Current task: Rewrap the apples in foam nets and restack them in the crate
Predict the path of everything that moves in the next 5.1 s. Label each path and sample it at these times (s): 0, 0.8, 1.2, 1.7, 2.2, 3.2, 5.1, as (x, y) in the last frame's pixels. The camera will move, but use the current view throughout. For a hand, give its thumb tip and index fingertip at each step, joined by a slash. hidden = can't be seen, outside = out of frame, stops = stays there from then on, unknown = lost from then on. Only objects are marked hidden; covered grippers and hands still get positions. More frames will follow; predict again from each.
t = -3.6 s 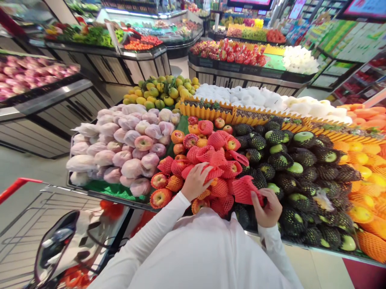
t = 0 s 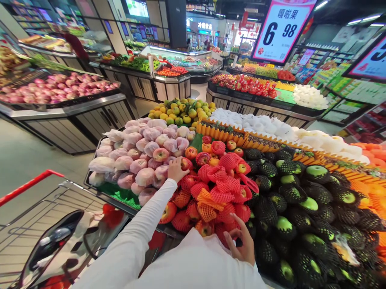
yellow-red apple: hidden hidden hidden (188, 169) (190, 184) (258, 275) (203, 229)
red foam net: (221, 194) (221, 194) (221, 194) (237, 196) (260, 207) (268, 260) (213, 243)
left hand: (189, 169)/(183, 158) (195, 174)/(187, 172) (195, 175)/(187, 171) (187, 169)/(182, 167) (187, 188)/(190, 183) outside/(263, 263) (209, 238)/(213, 223)
right hand: (226, 231)/(232, 216) (227, 229)/(228, 217) (226, 226)/(227, 215) (240, 203)/(243, 200) (253, 212)/(266, 203) (286, 280)/(279, 274) unknown

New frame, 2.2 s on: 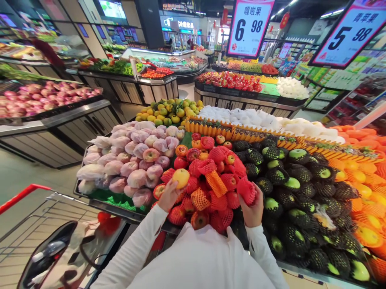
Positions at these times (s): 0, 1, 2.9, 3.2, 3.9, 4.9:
yellow-red apple: (180, 178) (246, 246) (196, 216) (191, 214) (179, 136) hidden
red foam net: (246, 190) (256, 235) (205, 226) (200, 218) (183, 134) (187, 142)
left hand: (177, 181)/(181, 177) (253, 260)/(251, 237) (200, 221)/(204, 209) (190, 230)/(198, 208) (182, 137)/(176, 132) (200, 137)/(193, 133)
right hand: (239, 194)/(251, 185) (270, 246)/(266, 244) unknown

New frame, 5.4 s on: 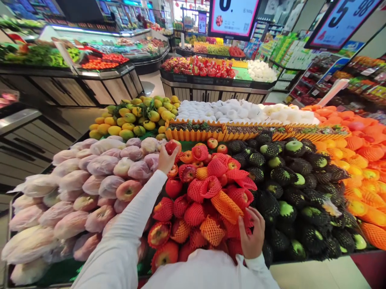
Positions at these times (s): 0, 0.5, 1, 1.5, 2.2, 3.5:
large red-yellow apple: (173, 149) (198, 269) (237, 288) outside outside (274, 285)
orange foam net: (227, 206) (228, 245) (243, 255) (289, 261) (305, 247) (295, 287)
left hand: (179, 147)/(170, 143) outside/(213, 238) outside/(232, 247) outside/(287, 272) outside/(303, 277) outside/(266, 255)
right hand: (241, 218)/(246, 209) (233, 250)/(239, 255) (256, 270)/(254, 247) (311, 257)/(304, 255) (338, 247)/(326, 244) outside/(301, 287)

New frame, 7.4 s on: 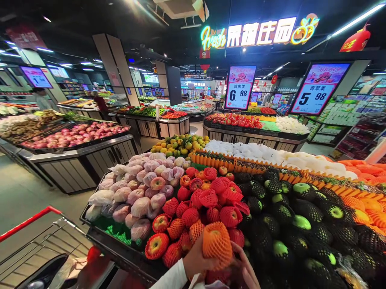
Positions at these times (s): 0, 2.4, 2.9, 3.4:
large red-yellow apple: (216, 245) (202, 167) stops
orange foam net: (217, 244) (202, 167) stops
red-yellow apple: (223, 170) (224, 169) (204, 190) (202, 246)
red foam net: hidden (229, 196) (229, 197) (232, 211)
left hand: (218, 264)/(219, 234) (228, 172)/(222, 166) (199, 180)/(206, 183) (193, 254)/(208, 239)
right hand: (238, 266)/(230, 242) (223, 250)/(224, 233) (233, 203)/(233, 194) (234, 210)/(235, 207)

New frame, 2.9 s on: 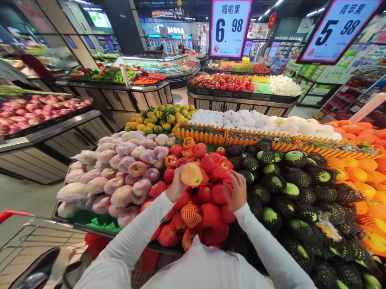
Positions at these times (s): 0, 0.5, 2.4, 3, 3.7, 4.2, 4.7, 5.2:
red-yellow apple: (191, 174) (191, 244) (214, 243) (212, 253) (214, 236) (221, 246) (230, 175) (213, 143)
red foam net: (221, 173) (225, 191) (213, 231) (210, 240) (216, 231) (224, 242) (234, 173) (214, 143)
left hand: (183, 164)/(193, 166) (181, 258)/(199, 229) (203, 252)/(215, 239) (196, 256)/(218, 238) (224, 257)/(205, 219) (228, 279)/(221, 229) (208, 244)/(208, 218) (180, 219)/(179, 204)
right hand: (225, 183)/(225, 173) (228, 199)/(229, 193) (227, 256)/(228, 229) (226, 238)/(223, 239) (226, 254)/(222, 243) (234, 261)/(220, 227) (230, 176)/(233, 169) (209, 142)/(213, 139)

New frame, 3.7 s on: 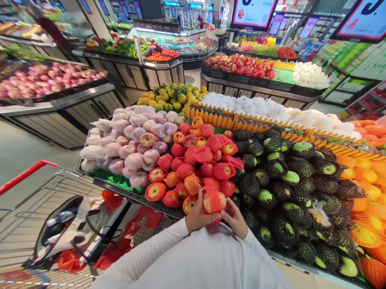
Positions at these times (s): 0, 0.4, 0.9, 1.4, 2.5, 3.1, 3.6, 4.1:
red-yellow apple: (212, 202) (216, 211) (235, 154) (221, 126) (223, 133) stops
red foam net: (214, 201) (219, 209) (238, 154) (222, 126) (223, 133) stops
yellow-red apple: (228, 135) (228, 135) (228, 135) hidden (230, 127) (215, 200) (205, 205) (203, 208)
red foam net: (234, 162) (234, 162) (234, 162) (234, 162) (234, 162) (234, 162) (236, 160) (236, 188)
left hand: (219, 216)/(205, 188) (220, 232)/(219, 196) (206, 203)/(209, 183) (184, 183)/(184, 171) (184, 174)/(187, 165) (209, 199)/(222, 201) (194, 198)/(218, 211) (192, 202)/(213, 202)
right hand: (220, 212)/(219, 206) (227, 219)/(218, 196) (235, 151)/(238, 148) (218, 124)/(221, 121) (227, 130)/(236, 120) (215, 215)/(209, 181) (238, 164)/(237, 165) (246, 191)/(243, 186)

